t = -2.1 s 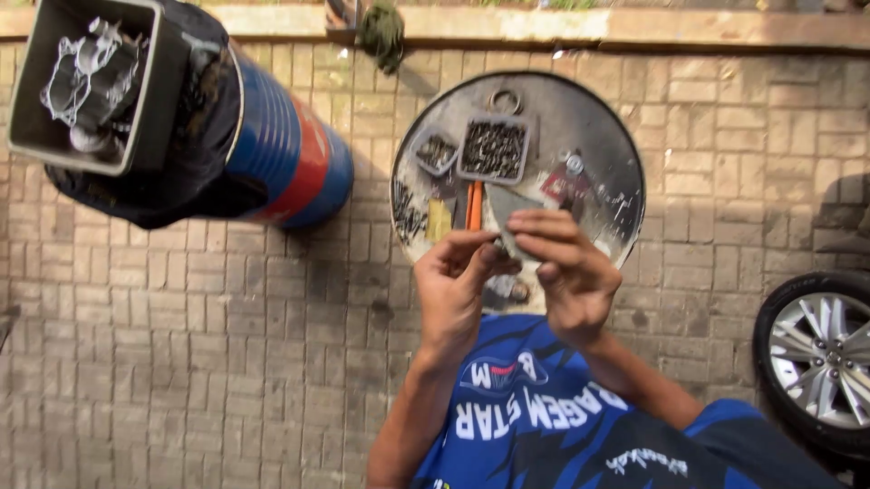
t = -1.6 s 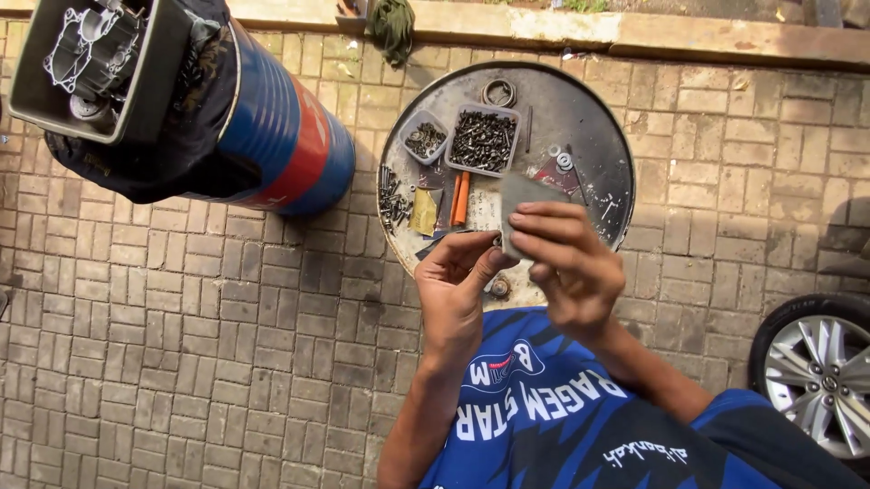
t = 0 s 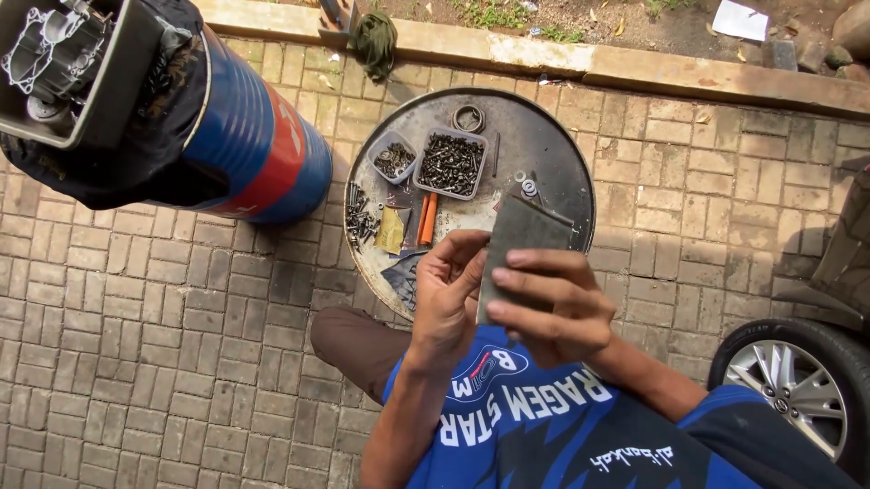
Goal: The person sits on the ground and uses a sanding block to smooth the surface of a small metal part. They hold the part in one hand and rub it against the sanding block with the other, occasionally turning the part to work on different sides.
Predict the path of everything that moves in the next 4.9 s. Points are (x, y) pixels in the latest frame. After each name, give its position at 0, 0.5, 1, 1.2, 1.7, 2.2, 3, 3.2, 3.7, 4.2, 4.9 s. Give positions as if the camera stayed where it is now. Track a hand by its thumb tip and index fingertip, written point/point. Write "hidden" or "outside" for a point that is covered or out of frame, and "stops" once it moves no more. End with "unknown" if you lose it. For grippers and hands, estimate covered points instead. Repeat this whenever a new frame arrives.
small metal bushing: hidden hidden hidden hidden (472, 252) (461, 256) (463, 269) hidden hidden hidden (473, 261)
rectangular gray sanding block: (523, 251) (533, 246) (532, 224) (543, 220) (520, 240) (554, 203) (517, 218) (511, 233) (508, 244) (519, 247) (519, 195)
left hand: (488, 253)/(487, 234) (484, 256)/(486, 239) (478, 259)/(482, 244) (479, 261)/(483, 245) (462, 260)/(465, 245) (453, 260)/(457, 239) (456, 271)/(454, 261) (454, 263)/(457, 255) (459, 261)/(466, 255) (470, 254)/(478, 248) (467, 261)/(461, 252)
right hand: (508, 327)/(488, 312) (517, 313)/(493, 298) (516, 292)/(494, 268) (523, 279)/(504, 256) (502, 308)/(480, 286) (555, 257)/(535, 221) (516, 286)/(494, 255) (497, 306)/(474, 283) (496, 316)/(473, 298) (500, 322)/(479, 302) (530, 240)/(509, 215)

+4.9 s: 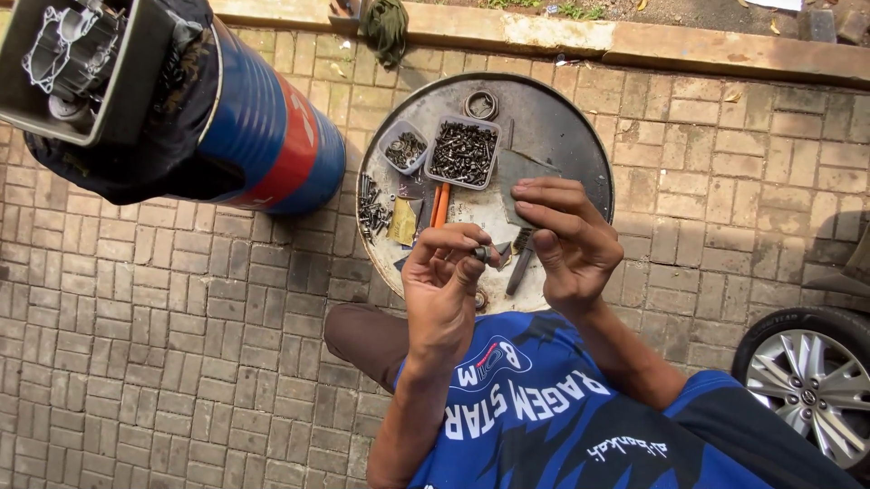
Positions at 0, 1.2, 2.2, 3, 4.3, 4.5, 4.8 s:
small metal bushing: (481, 254) (481, 273) (505, 253) (495, 261) hidden hidden (491, 255)
rectangular gray sanding block: (527, 185) (528, 225) (559, 187) (542, 216) (521, 246) (522, 251) (550, 187)
left hand: (474, 254)/(469, 244) (478, 273)/(476, 265) (506, 265)/(496, 239) (493, 263)/(497, 243) (483, 260)/(491, 246) stops
right hand: (539, 233)/(518, 206) (522, 306)/(494, 276) (565, 261)/(544, 228) (531, 306)/(506, 287) (516, 322)/(492, 310) (512, 330)/(487, 323) (559, 266)/(526, 239)

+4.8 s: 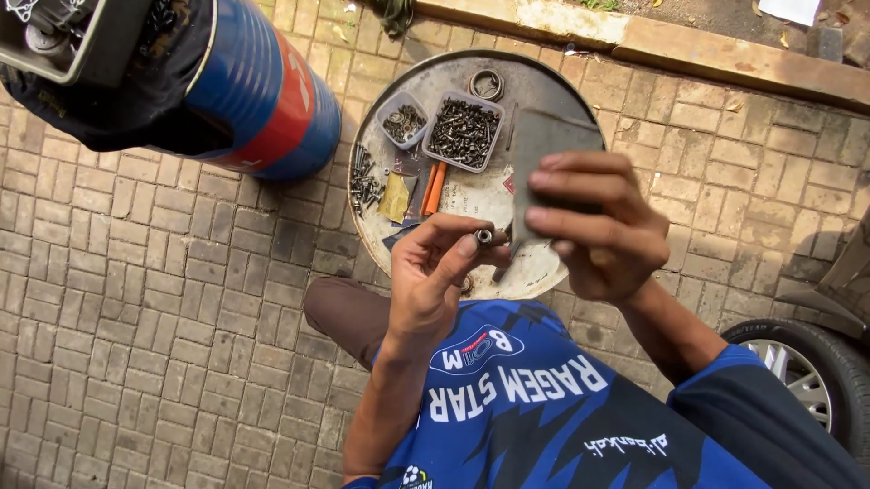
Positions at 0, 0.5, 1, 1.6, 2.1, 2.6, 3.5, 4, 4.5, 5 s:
rectangular gray sanding block: (555, 170) (551, 186) (552, 210) (563, 190) (564, 195) (568, 189) (536, 219) (543, 232) (543, 233) (532, 223)
left hand: (472, 242)/(485, 227) (479, 244)/(488, 226) (480, 245)/(487, 227) (481, 250)/(492, 232) (472, 244)/(486, 228) (468, 234)/(490, 238) (472, 236)/(487, 244) (476, 247)/(485, 247) (477, 239)/(491, 232) (470, 228)/(486, 216)
right hand: (554, 252)/(523, 221) (530, 268)/(504, 251) (522, 295)/(500, 279) (531, 270)/(509, 249) (536, 283)/(510, 260) (538, 272)/(517, 243) (508, 293)/(484, 278) (518, 316)/(496, 305) (514, 318)/(492, 308) (505, 299)/(485, 282)

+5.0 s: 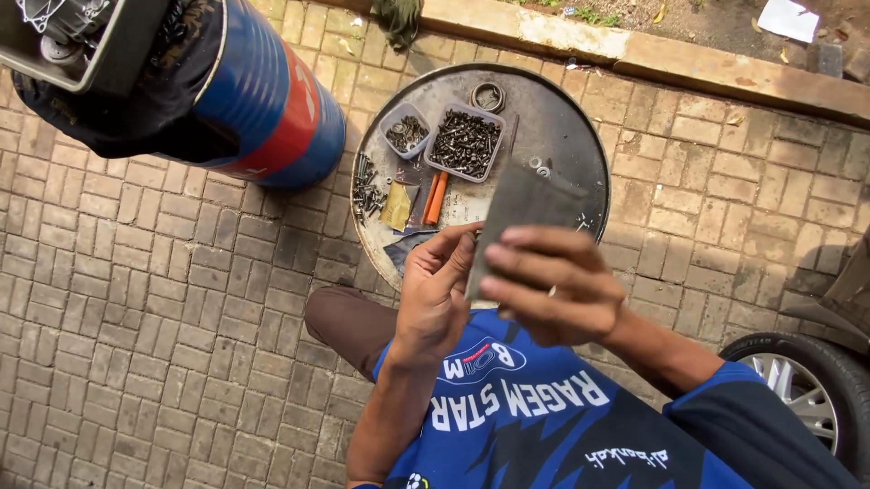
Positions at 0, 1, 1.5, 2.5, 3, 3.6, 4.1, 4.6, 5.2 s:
small metal bushing: hidden hidden hidden (478, 253) (475, 257) (474, 277) (474, 265) (472, 266) (472, 272)
rectangular gray sanding block: (527, 231) (536, 208) (541, 191) (526, 204) (529, 189) (518, 282) (545, 225) (536, 241) (516, 274)
left hand: (468, 236)/(484, 224) (473, 238)/(486, 226) (472, 240)/(480, 226) (472, 250)/(472, 232) (471, 257)/(470, 244) (473, 280)/(471, 266) (466, 266)/(468, 249) (473, 267)/(468, 252) (466, 274)/(463, 261)
right hand: (501, 306)/(481, 289) (502, 285)/(485, 268) (516, 264)/(492, 241) (512, 283)/(487, 272) (509, 275)/(489, 260) (497, 345)/(476, 331) (529, 272)/(508, 243) (501, 304)/(483, 286) (497, 322)/(478, 305)

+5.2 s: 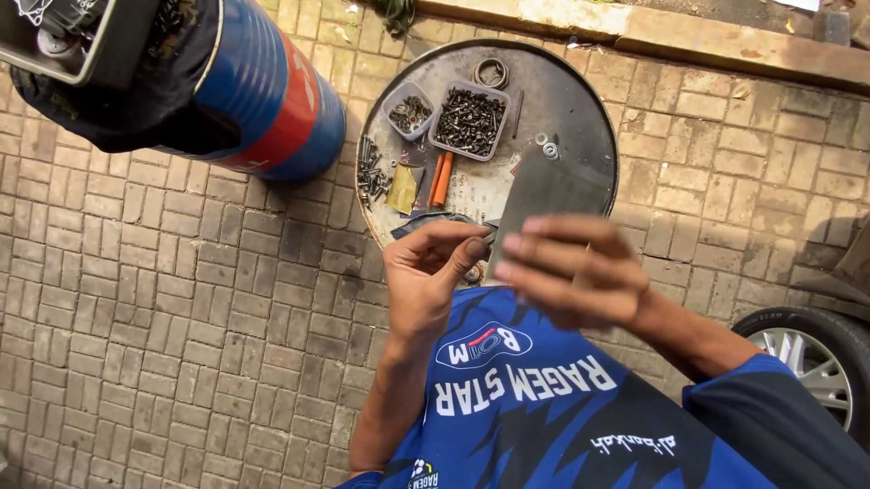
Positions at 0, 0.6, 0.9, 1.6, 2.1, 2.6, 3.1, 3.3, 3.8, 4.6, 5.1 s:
small metal bushing: (488, 242) (448, 212) (452, 197) (456, 178) (435, 191) (456, 203) (478, 209) (476, 220) (455, 227) (425, 219) (448, 215)
rectangular gray sanding block: (549, 215) (561, 159) (537, 198) (513, 176) stops
gray cloth rag: (424, 223) (424, 223) (424, 223) (424, 223) (441, 238) (436, 147) (488, 222) (482, 226) (461, 242) (424, 212) (424, 212)
small folded sandpaper piece: (498, 232) (498, 232) (498, 232) (498, 232) hidden hidden hidden hidden hidden (493, 223) (500, 193)
left hand: (482, 243)/(479, 231) (445, 194)/(445, 193) (445, 210)/(441, 203) (471, 172)/(466, 165) (444, 200)/(431, 182) (461, 207)/(447, 191) (480, 228)/(473, 205) (483, 232)/(475, 216) (456, 236)/(447, 222) (418, 224)/(419, 208) (440, 219)/(439, 204)
right hand: (519, 285)/(499, 270) (564, 126)/(547, 116) (560, 175)/(552, 180) (527, 189)/(555, 166) (455, 242)/(459, 233) (496, 220)/(497, 227) (481, 207)/(493, 211) (475, 213)/(493, 221) (457, 223)/(456, 217) (496, 225)/(501, 214) (537, 169)/(476, 185)

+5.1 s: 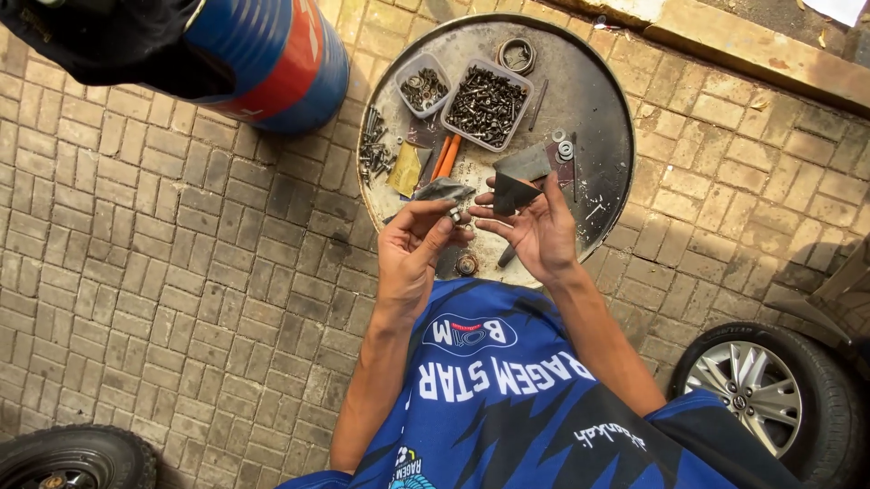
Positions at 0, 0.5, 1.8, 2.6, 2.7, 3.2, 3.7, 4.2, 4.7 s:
small metal bushing: (458, 216) (471, 246) (471, 283) (473, 286) (474, 290) (470, 288) (459, 255) (477, 258) (476, 269)
small folded sandpaper piece: (513, 193) (527, 225) (496, 278) (505, 269) (497, 294) (546, 228) (494, 258) (498, 294) (505, 275)
left hand: (448, 220)/(449, 202) (473, 258)/(467, 235) (462, 289)/(472, 271) (460, 292)/(468, 277) (462, 292)/(469, 277) (459, 292)/(465, 276) (448, 261)/(453, 245) (463, 256)/(471, 246) (469, 263)/(474, 253)
right hand: (556, 174)/(489, 180) (511, 226)/(500, 209) (485, 317)/(480, 306) (495, 303)/(493, 294) (479, 313)/(477, 337) (533, 239)/(591, 211) (465, 310)/(477, 262) (507, 328)/(489, 302) (506, 282)/(485, 281)

